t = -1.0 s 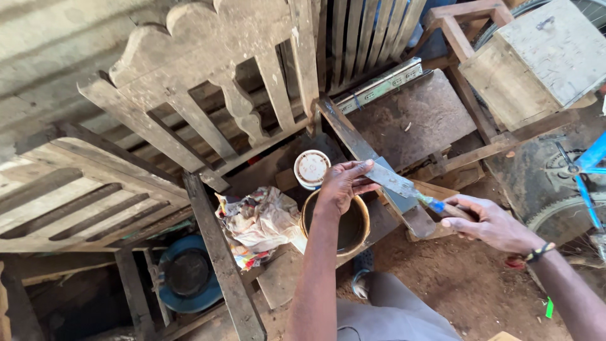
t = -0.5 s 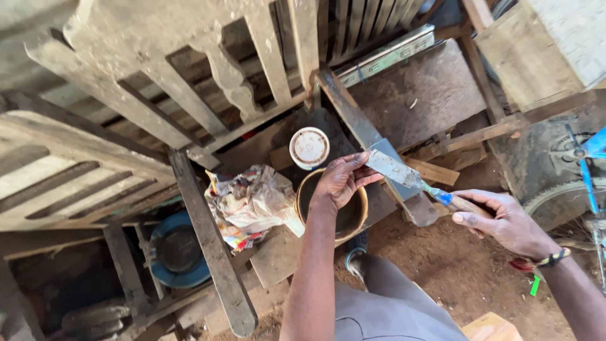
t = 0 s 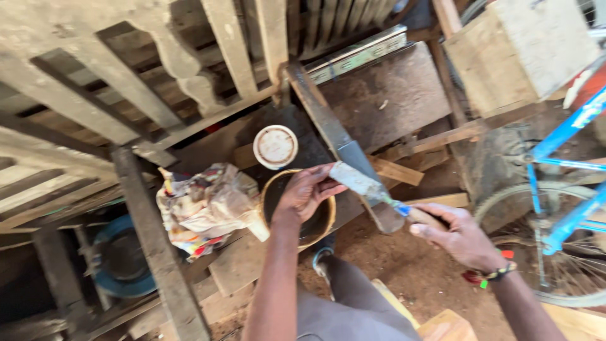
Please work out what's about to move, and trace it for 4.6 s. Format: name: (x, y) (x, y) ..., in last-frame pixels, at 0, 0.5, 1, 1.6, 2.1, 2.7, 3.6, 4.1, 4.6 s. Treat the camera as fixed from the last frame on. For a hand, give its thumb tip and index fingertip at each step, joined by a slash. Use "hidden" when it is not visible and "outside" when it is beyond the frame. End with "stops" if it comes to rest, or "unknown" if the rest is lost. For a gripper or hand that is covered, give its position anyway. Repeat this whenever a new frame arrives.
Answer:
wooden-handled chisel with blue collar: (392, 203) (383, 195) (357, 195) (351, 196) (354, 197) (359, 195) (440, 218) (436, 232) (433, 233)
left hand: (325, 167)/(338, 166) (313, 167)/(322, 163) (282, 171)/(288, 167) (269, 176)/(276, 173) (272, 174)/(278, 171) (280, 169)/(288, 169) (297, 201)/(299, 199) (410, 228)/(392, 198) (409, 229)/(392, 200)
right hand: (413, 231)/(407, 210) (411, 220)/(404, 199) (390, 213)/(379, 195) (383, 212)/(372, 194) (385, 213)/(374, 196) (389, 210)/(378, 194) (467, 247)/(461, 232) (468, 255)/(461, 241) (468, 256)/(454, 241)

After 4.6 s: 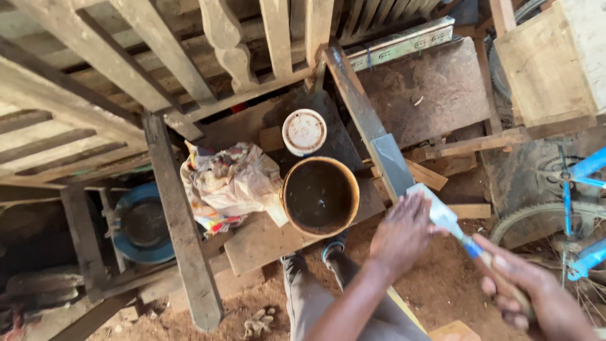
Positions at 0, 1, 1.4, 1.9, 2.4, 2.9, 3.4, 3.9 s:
wooden-handled chisel with blue collar: (467, 242) (444, 173) (466, 189) (479, 213) (480, 227) (492, 248) (473, 239) (456, 217)
left hand: (444, 233)/(426, 201) (423, 166)/(409, 145) (440, 184)/(427, 170) (446, 206)/(438, 199) (445, 210)/(438, 182) (472, 227)/(450, 199) (452, 217)/(435, 190) (434, 203)/(434, 193)
right hand: (503, 270)/(486, 252) (472, 190)/(456, 188) (495, 204)/(479, 192) (504, 221)/(486, 208) (502, 222)/(483, 211) (512, 271)/(496, 256) (488, 253)/(476, 237) (479, 232)/(464, 220)

